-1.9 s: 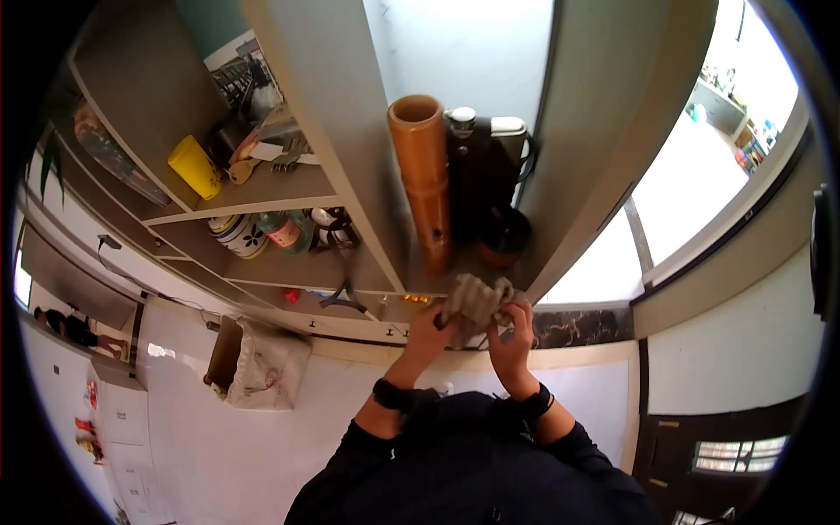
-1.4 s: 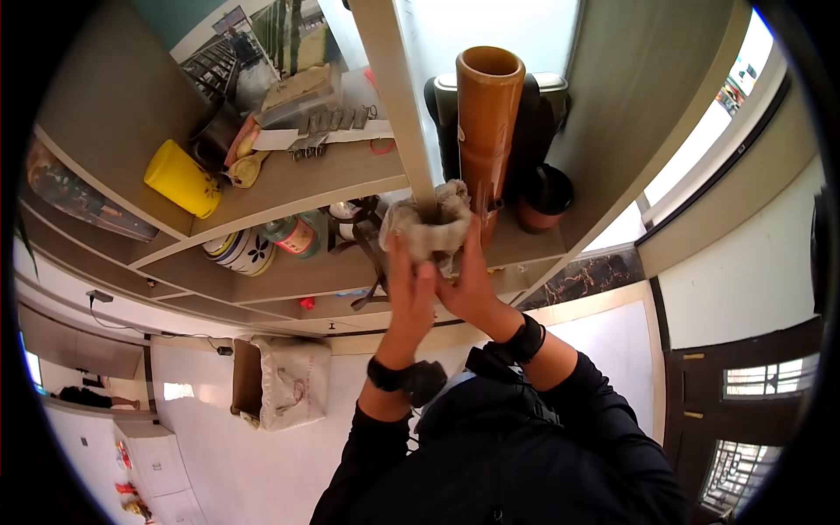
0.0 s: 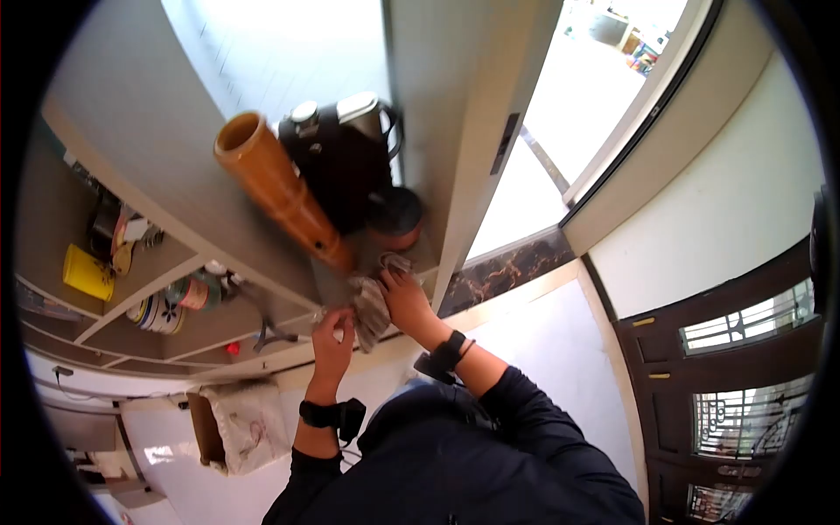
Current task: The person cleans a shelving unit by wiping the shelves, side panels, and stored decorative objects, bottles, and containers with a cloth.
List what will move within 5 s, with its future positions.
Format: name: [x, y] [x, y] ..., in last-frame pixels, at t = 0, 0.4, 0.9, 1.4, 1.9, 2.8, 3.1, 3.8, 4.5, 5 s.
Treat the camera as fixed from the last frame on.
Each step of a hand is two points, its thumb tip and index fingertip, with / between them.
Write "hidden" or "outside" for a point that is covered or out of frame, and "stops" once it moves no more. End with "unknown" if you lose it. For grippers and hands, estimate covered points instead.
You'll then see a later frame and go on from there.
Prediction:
gray-brown striped cloth: [373, 302] [370, 278] [388, 276] [388, 283] [387, 274] [389, 278] [390, 284] [382, 285] [376, 323] [357, 304]
left hand: [349, 320]/[349, 312] [362, 303]/[356, 279] [384, 313]/[380, 290] [386, 322]/[382, 295] [387, 316]/[384, 285] [383, 306]/[383, 276] [380, 308]/[380, 281] [376, 312]/[376, 287] [369, 348]/[361, 324] [350, 333]/[343, 316]
right hand: [384, 299]/[375, 280] [398, 295]/[390, 277] [400, 298]/[395, 285] [404, 296]/[396, 280] [404, 293]/[397, 277] [405, 295]/[399, 285] [405, 297]/[399, 289] [399, 297]/[391, 288] [404, 333]/[393, 324] [375, 305]/[366, 291]

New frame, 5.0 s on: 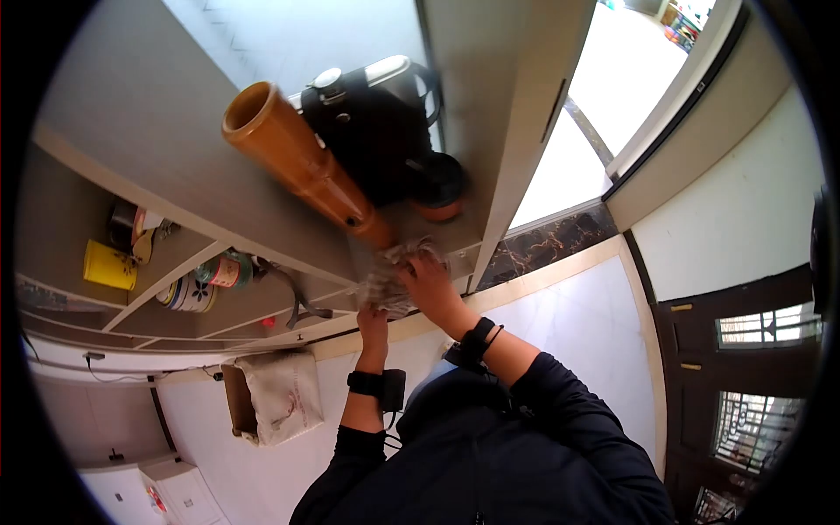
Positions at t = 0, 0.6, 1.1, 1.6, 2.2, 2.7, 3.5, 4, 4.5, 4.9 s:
gray-brown striped cloth: [394, 280] [521, 259] [510, 132] [484, 240] [496, 131] [488, 213] [491, 181] [557, 118] [506, 11] [502, 79]
left hand: [386, 308]/[380, 291] [437, 292]/[446, 269] [523, 225]/[485, 166] [494, 282]/[485, 245] [484, 239]/[475, 187] [476, 277]/[476, 240] [486, 272]/[477, 223] [448, 216]/[423, 117] [509, 48]/outside [522, 128]/[466, 39]
right hand: [412, 281]/[403, 267] [560, 269]/[576, 240] [554, 43]/[541, 13] [502, 214]/[506, 188] [485, 94]/[576, 38] [487, 197]/[535, 161] [480, 150]/[551, 110] [670, 59]/[684, 55] outside [496, 83]/[547, 33]

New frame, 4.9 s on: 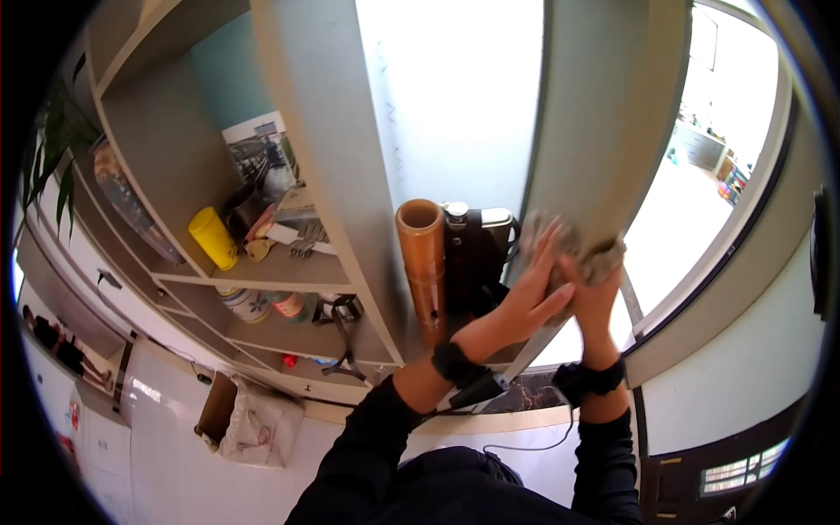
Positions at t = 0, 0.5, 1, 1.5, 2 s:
gray-brown striped cloth: [570, 256] [554, 295] [496, 386] [477, 385] [530, 371]
left hand: [572, 288]/[558, 226] [552, 333]/[537, 278] [444, 399]/[447, 377] [437, 377]/[436, 369] [504, 370]/[504, 368]
right hand: [565, 258]/[603, 228] [559, 289]/[580, 274] [534, 368]/[530, 362] [507, 394]/[513, 382] [554, 375]/[552, 351]

